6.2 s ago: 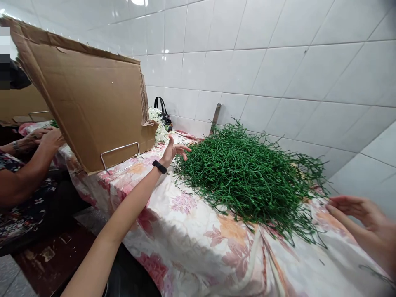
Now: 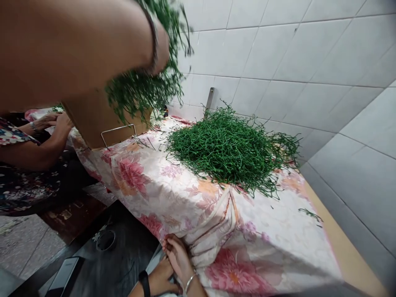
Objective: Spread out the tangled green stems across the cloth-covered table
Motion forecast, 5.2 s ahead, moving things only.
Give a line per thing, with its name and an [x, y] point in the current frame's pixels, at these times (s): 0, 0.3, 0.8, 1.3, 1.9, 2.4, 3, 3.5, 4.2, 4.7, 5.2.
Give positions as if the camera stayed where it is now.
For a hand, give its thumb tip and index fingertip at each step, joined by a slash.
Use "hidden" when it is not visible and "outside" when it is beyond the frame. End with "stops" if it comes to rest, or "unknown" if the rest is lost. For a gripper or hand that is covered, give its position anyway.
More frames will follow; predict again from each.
smaller clump of tangled green stems: [148, 70] [148, 70] [148, 70] [148, 70] [148, 70] [148, 70] [156, 133] [160, 130] [161, 131] [159, 133] [158, 127]
left hand: [182, 295]/[186, 262] [180, 295]/[186, 260] [181, 293]/[187, 255] outside/[188, 259] outside/[192, 255] [178, 271]/[182, 254] [160, 150]/[144, 129] [147, 130]/[145, 121] [160, 132]/[152, 120] [144, 134]/[141, 121] [142, 126]/[147, 124]
right hand: [169, 239]/[167, 238] [170, 239]/[168, 239] [169, 238]/[168, 239] [170, 238]/[168, 237] [172, 235]/[168, 233] [180, 229]/[178, 225] [176, 232]/[173, 230] [175, 231]/[171, 231] [160, 271]/[153, 263] [192, 173]/[191, 174] [148, 160]/[134, 147]

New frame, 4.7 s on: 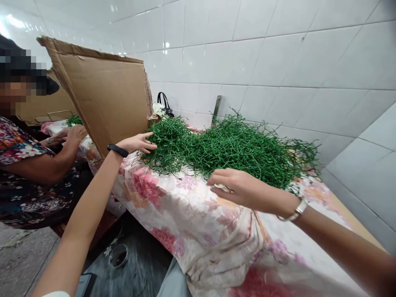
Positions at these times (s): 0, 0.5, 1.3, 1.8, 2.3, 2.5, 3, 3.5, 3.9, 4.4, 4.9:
single green stem: hidden hidden hidden hidden hidden hidden hidden hidden [178, 119] [183, 109] [183, 104]
left hand: [157, 146]/[152, 132] [154, 138]/[158, 135] [156, 159]/[145, 137] [165, 155]/[157, 136] [152, 151]/[141, 137] [160, 152]/[147, 138] [145, 150]/[142, 142] [146, 163]/[145, 153] [148, 164]/[147, 156] stops
right hand: [213, 189]/[210, 189] [161, 173]/[147, 160] [177, 150]/[169, 138] [177, 146]/[173, 136] [181, 127]/[179, 115] [171, 129]/[171, 113] [165, 141]/[165, 132] [169, 141]/[166, 136] [172, 124]/[172, 124] [180, 103]/[179, 104] [189, 92]/[189, 96]

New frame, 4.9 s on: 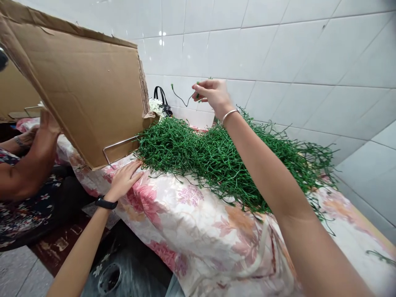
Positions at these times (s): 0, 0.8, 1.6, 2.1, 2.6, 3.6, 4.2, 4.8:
single green stem: [185, 101] [187, 122] hidden hidden hidden hidden hidden hidden
small sprig of green stems: hidden hidden [187, 117] [190, 114] [199, 112] hidden hidden hidden
right hand: [194, 85]/[193, 90] [182, 132]/[184, 128] [189, 116]/[191, 121] [195, 108]/[195, 114] [206, 106]/[204, 109] [196, 127]/[198, 123] [161, 163]/[155, 148] [180, 132]/[178, 131]

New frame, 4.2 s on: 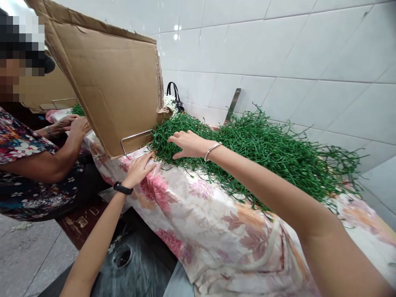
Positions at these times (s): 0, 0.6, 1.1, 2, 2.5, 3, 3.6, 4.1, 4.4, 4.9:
left hand: [155, 163]/[153, 153] [155, 164]/[156, 152] [155, 164]/[156, 153] [154, 164]/[153, 152] [154, 171]/[155, 161] [198, 211]/[197, 186] [167, 230]/[172, 207] unknown
right hand: [175, 157]/[169, 142] [194, 128]/[192, 128] [213, 124]/[212, 122] [201, 115]/[201, 106] [160, 195]/[138, 167] [160, 253]/[151, 219] [169, 248]/[159, 209] [150, 290]/[133, 239] [151, 278]/[135, 232] [186, 156]/[195, 151]

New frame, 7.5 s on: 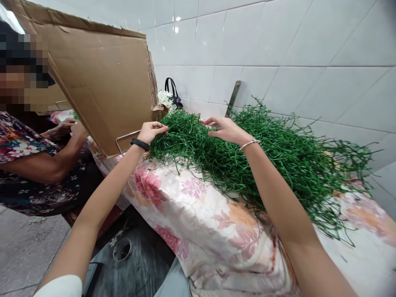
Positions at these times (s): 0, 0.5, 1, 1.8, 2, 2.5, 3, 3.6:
small tuft of green stems: [203, 127] [196, 121] [221, 110] [215, 128] hidden hidden hidden hidden
left hand: [170, 127]/[166, 129] [199, 107]/[196, 110] [184, 146]/[183, 129] [163, 151]/[157, 124] [159, 156]/[153, 127] [167, 156]/[171, 138] [171, 154]/[177, 139] [168, 154]/[171, 140]
right hand: [209, 133]/[204, 125] [189, 132]/[192, 126] [218, 111]/[215, 111] [206, 138]/[213, 131] [209, 137]/[217, 129] [210, 123]/[218, 117] [231, 113]/[235, 113] [337, 116]/[337, 114]

